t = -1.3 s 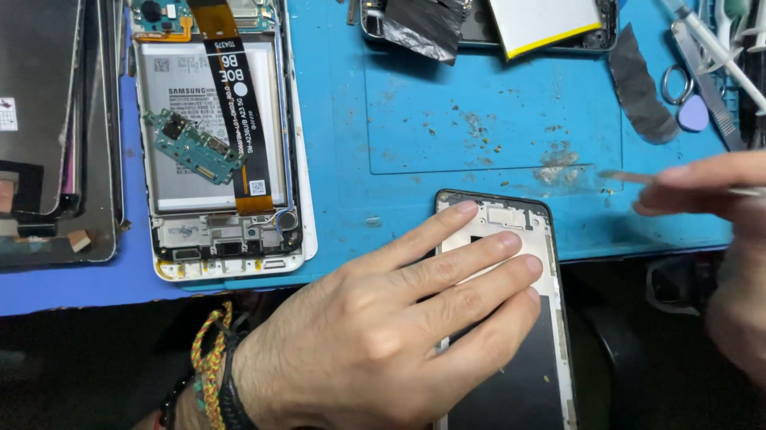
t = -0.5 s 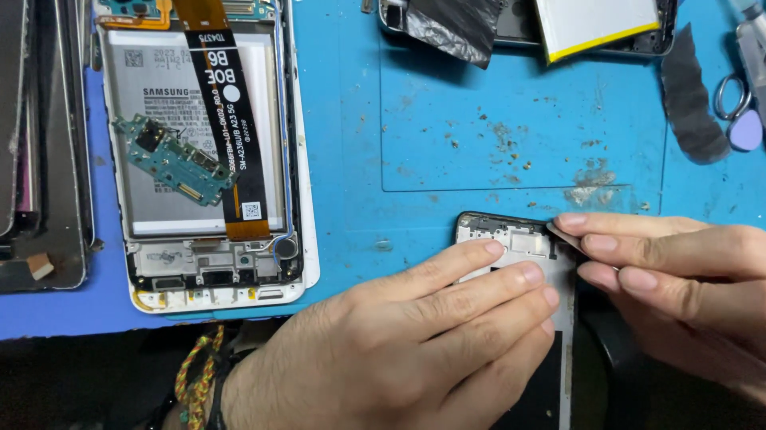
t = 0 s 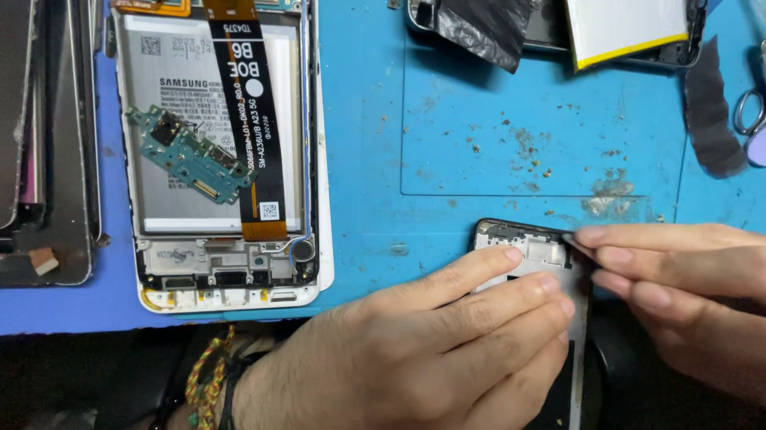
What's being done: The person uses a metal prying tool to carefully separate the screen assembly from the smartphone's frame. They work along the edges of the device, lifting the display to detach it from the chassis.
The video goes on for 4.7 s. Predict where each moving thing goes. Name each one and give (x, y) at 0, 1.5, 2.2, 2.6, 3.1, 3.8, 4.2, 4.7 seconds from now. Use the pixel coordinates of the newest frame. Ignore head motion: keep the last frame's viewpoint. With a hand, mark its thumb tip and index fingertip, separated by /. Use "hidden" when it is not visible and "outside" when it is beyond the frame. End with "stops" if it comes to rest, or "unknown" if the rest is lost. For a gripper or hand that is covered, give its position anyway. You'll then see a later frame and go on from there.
thin metal prying tool: (586, 251) (580, 251) (605, 253) (590, 253) (567, 247) (566, 241) (526, 235) (559, 237)
black and silver smartphone frame: (527, 340) (516, 347) (523, 345) (524, 351) (521, 350) (518, 353) stops
left hand: (535, 346)/(557, 332) (526, 351)/(543, 330) (533, 342)/(555, 326) (528, 355)/(549, 336) (535, 342)/(555, 325) (532, 354)/(558, 325) (523, 351)/(552, 317) (532, 346)/(567, 312)
right hand: (637, 284)/(637, 267) (633, 288)/(621, 265) (670, 297)/(627, 249) (635, 281)/(649, 288) (608, 294)/(611, 292) (615, 286)/(612, 284) (569, 294)/(564, 281) (586, 293)/(604, 288)

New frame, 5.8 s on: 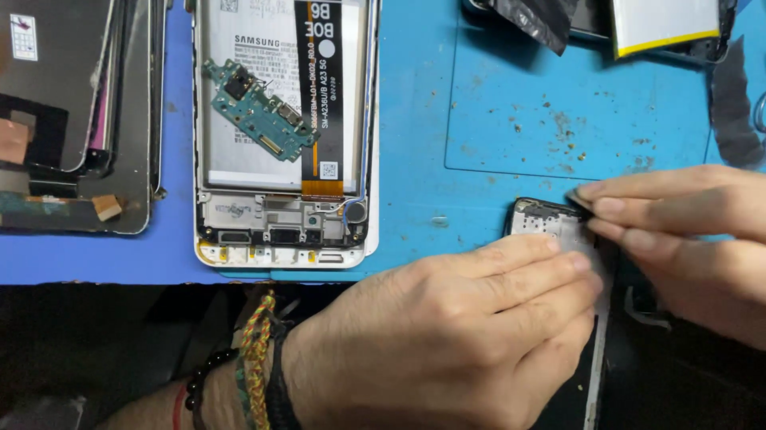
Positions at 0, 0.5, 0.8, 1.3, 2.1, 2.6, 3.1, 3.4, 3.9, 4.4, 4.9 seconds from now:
thin metal prying tool: (585, 205) (604, 235) (561, 221) (574, 226) (715, 269) (721, 266) (742, 270) (746, 276) (552, 226) (561, 225) (568, 226)
left hand: (565, 328)/(588, 294) (564, 325)/(597, 294) (570, 336)/(597, 304) (568, 331)/(584, 311) (562, 344)/(592, 300) (556, 352)/(586, 302) (560, 351)/(586, 303) (560, 352)/(590, 304) (557, 344)/(588, 308) (558, 318)/(584, 295) (556, 321)/(580, 299)
right hand: (598, 254)/(635, 252) (642, 273)/(649, 279) (619, 269)/(622, 275) (616, 280)/(636, 272) (595, 256)/(652, 244) (604, 236)/(621, 227) (630, 252)/(684, 245) (631, 253)/(666, 247) (610, 307)/(604, 290) (609, 297)/(623, 284) (616, 298)/(642, 278)

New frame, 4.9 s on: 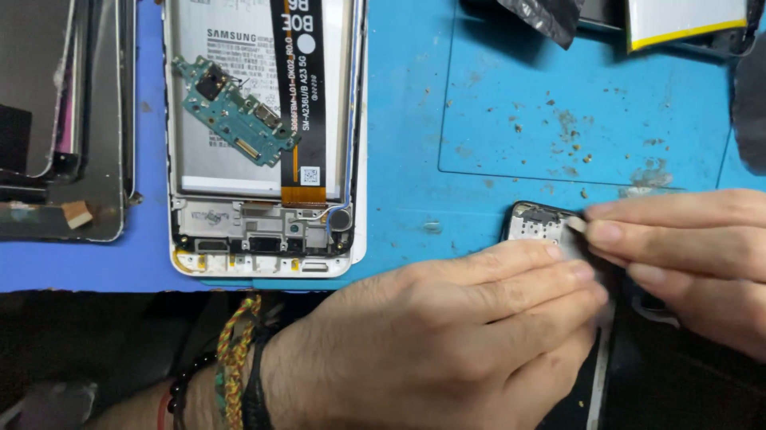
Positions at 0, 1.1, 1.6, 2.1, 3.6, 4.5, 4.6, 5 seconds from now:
thin metal prying tool: (579, 226) (544, 220) (549, 222) (570, 226) (520, 213) (524, 211) (570, 221) (519, 211)
black and silver smartphone frame: (553, 332) (549, 327) (547, 334) (541, 331) (532, 338) (534, 343) (540, 346) (536, 351)
left hand: (563, 332)/(590, 308) (567, 318)/(596, 303) (562, 330)/(591, 306) (550, 339)/(575, 314) (555, 339)/(582, 306) (550, 344)/(595, 292) (554, 344)/(588, 308) (557, 347)/(577, 309)
right hand: (628, 302)/(657, 284) (592, 292)/(606, 281) (597, 308)/(606, 281) (626, 256)/(627, 243) (572, 294)/(580, 283) (591, 286)/(618, 274) (604, 279)/(641, 282) (575, 304)/(568, 279)

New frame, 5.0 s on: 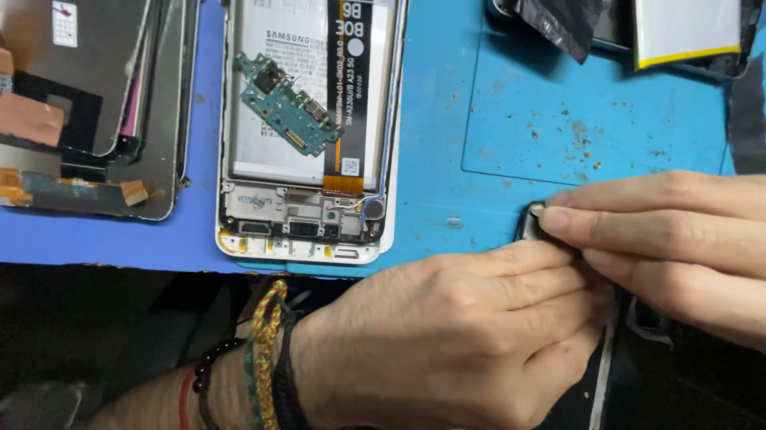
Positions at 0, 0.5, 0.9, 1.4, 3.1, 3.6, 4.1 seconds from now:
thin metal prying tool: (537, 211) (536, 210) (540, 216) (549, 209) (681, 284) (701, 230) (735, 213)
black and silver smartphone frame: (559, 332) (558, 330) (561, 327) (560, 325) (550, 333) (547, 333) (557, 348)
left hand: (580, 328)/(597, 295) (580, 320)/(597, 294) (584, 326)/(605, 292) (576, 324)/(597, 305) (556, 364)/(550, 344) (564, 346)/(577, 313) (558, 370)/(598, 319)
right hand: (589, 297)/(583, 274) (594, 282)/(594, 269) (604, 298)/(607, 277) (569, 261)/(609, 266) (574, 237)/(634, 261) (607, 199)/(623, 193) (669, 195)/(626, 189)

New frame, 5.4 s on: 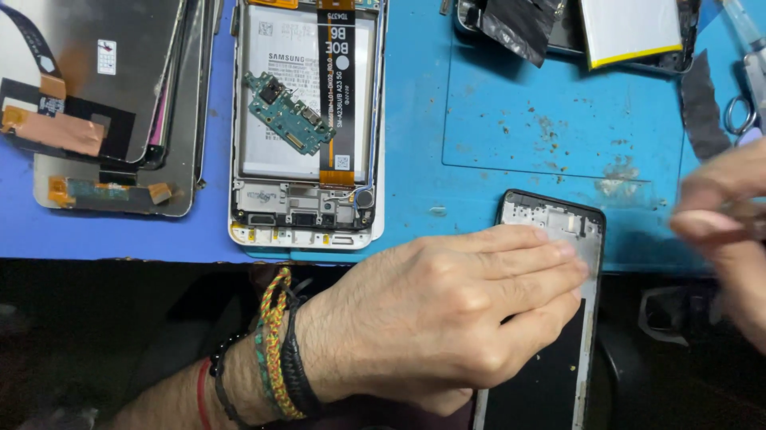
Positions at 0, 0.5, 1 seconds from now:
thin metal prying tool: (742, 213) (731, 225) (724, 234)
black and silver smartphone frame: (537, 317) (554, 308) (571, 314)
left hand: (527, 333)/(574, 284) (549, 329)/(585, 288) (561, 334)/(601, 289)

